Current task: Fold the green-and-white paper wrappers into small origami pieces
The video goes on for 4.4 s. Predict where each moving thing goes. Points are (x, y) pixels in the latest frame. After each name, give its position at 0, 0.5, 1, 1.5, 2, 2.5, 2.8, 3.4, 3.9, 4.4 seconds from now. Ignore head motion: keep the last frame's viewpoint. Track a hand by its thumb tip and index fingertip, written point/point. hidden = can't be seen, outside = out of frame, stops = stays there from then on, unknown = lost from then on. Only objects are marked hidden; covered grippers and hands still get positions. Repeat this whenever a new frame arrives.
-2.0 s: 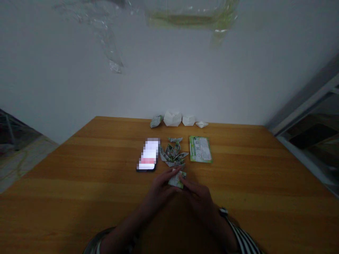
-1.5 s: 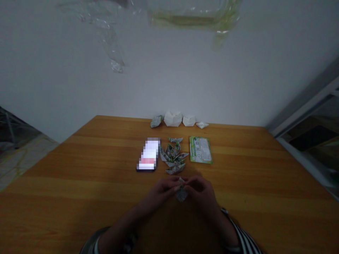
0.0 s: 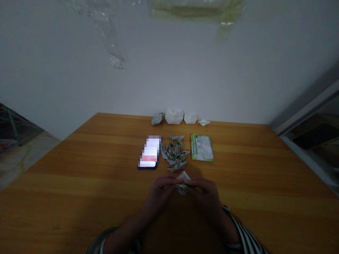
left hand: (180, 185)/(184, 182) (182, 181)/(183, 178) (178, 176)/(185, 180) (181, 180)/(184, 193) (184, 188)/(186, 195) (184, 184)/(186, 197) (183, 182)/(181, 197) (182, 181)/(183, 191) (183, 179)/(184, 193) (183, 183)/(182, 196)
right hand: (187, 189)/(185, 184) (190, 182)/(187, 180) (193, 181)/(195, 173) (192, 182)/(189, 174) (192, 180)/(191, 173) (192, 180)/(189, 175) (192, 181)/(188, 174) (191, 182)/(187, 179) (193, 181)/(189, 179) (193, 179)/(190, 179)

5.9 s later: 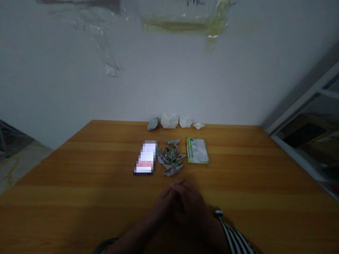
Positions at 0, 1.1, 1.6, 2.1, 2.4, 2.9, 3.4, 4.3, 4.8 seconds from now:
green-and-white folded paper wrapper: hidden (181, 182) (181, 183) (185, 188) (182, 193) (179, 190) (180, 184) (178, 186) (179, 190)
left hand: (178, 184)/(185, 182) (178, 188)/(179, 187) (178, 183)/(176, 191) (183, 191)/(186, 184) (184, 192)/(189, 198) (179, 190)/(182, 182) (177, 191)/(180, 174) (180, 189)/(181, 189) (179, 190)/(184, 193)
right hand: (177, 204)/(173, 187) (184, 186)/(186, 189) (185, 184)/(190, 191) (187, 186)/(192, 178) (183, 185)/(182, 184) (184, 192)/(176, 179) (184, 185)/(183, 186) (181, 186)/(180, 185) (180, 188)/(180, 189)

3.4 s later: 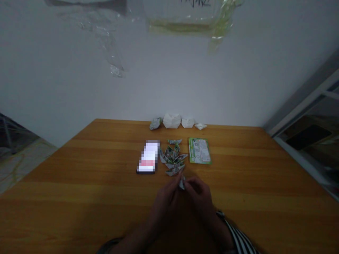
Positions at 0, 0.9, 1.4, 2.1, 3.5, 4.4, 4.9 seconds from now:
left hand: (180, 190)/(182, 173) (182, 189)/(183, 188) (181, 189)/(186, 193) (176, 180)/(174, 194) (179, 192)/(176, 197) (179, 194)/(175, 198) (182, 193)/(176, 195)
right hand: (186, 185)/(185, 185) (183, 185)/(183, 184) (183, 187)/(182, 188) (184, 184)/(186, 189) (187, 195)/(184, 188) (186, 197)/(182, 187) (188, 190)/(185, 192)

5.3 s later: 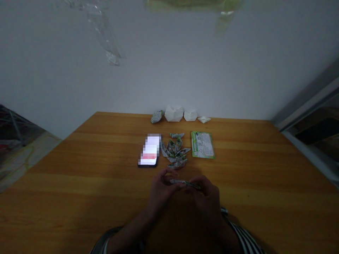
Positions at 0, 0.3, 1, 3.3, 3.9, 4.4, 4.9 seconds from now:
green-and-white folded paper wrapper: (184, 183) (184, 182) (182, 185) (173, 183) (181, 182) (188, 185) (187, 188)
green-and-white origami piece: (178, 164) (178, 164) (178, 164) (175, 170) (180, 172) (184, 173) (183, 178)
left hand: (184, 184)/(176, 175) (184, 186)/(181, 179) (176, 186)/(176, 185) (172, 177)/(176, 178) unknown
right hand: (188, 186)/(190, 184) (186, 185)/(184, 178) (182, 187)/(180, 189) (182, 184)/(175, 178) (188, 182)/(189, 182) (191, 174)/(189, 173) (187, 179)/(186, 176)

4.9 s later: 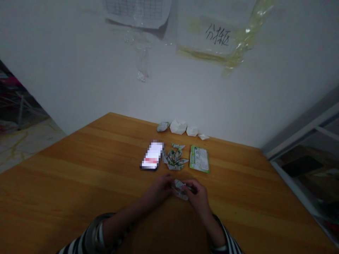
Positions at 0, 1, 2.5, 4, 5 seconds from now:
green-and-white folded paper wrapper: (183, 195) (186, 183) (186, 190) stops
left hand: (176, 192)/(175, 190) (182, 195)/(186, 186) (181, 194)/(186, 190) (180, 192)/(185, 190) (181, 193)/(184, 192)
right hand: (183, 187)/(183, 184) (188, 183)/(188, 185) (187, 186)/(188, 192) stops

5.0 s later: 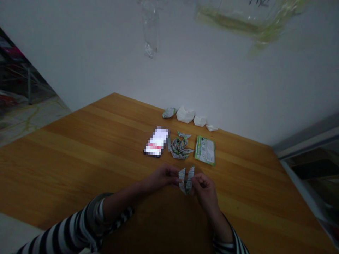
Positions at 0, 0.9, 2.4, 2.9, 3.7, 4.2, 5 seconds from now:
green-and-white folded paper wrapper: (190, 180) (189, 181) (188, 176) (182, 171) (172, 163) (175, 168) (179, 181)
green-and-white origami piece: (182, 181) (182, 181) (184, 182) (180, 175) (172, 167) (175, 170) (178, 181)
green-and-white origami piece: (179, 157) (179, 157) (179, 157) (179, 157) (178, 155) (183, 170) (186, 172)
left hand: (184, 183)/(187, 183) (183, 182)/(187, 182) (183, 183)/(190, 174) (180, 178)/(184, 168) (172, 163)/(172, 152) (175, 168)/(173, 162) (179, 169)/(184, 168)
right hand: (192, 177)/(192, 184) (190, 179)/(191, 185) (188, 181)/(186, 185) (184, 183)/(180, 174) (181, 158)/(179, 157) (184, 174)/(185, 166) (188, 174)/(187, 173)

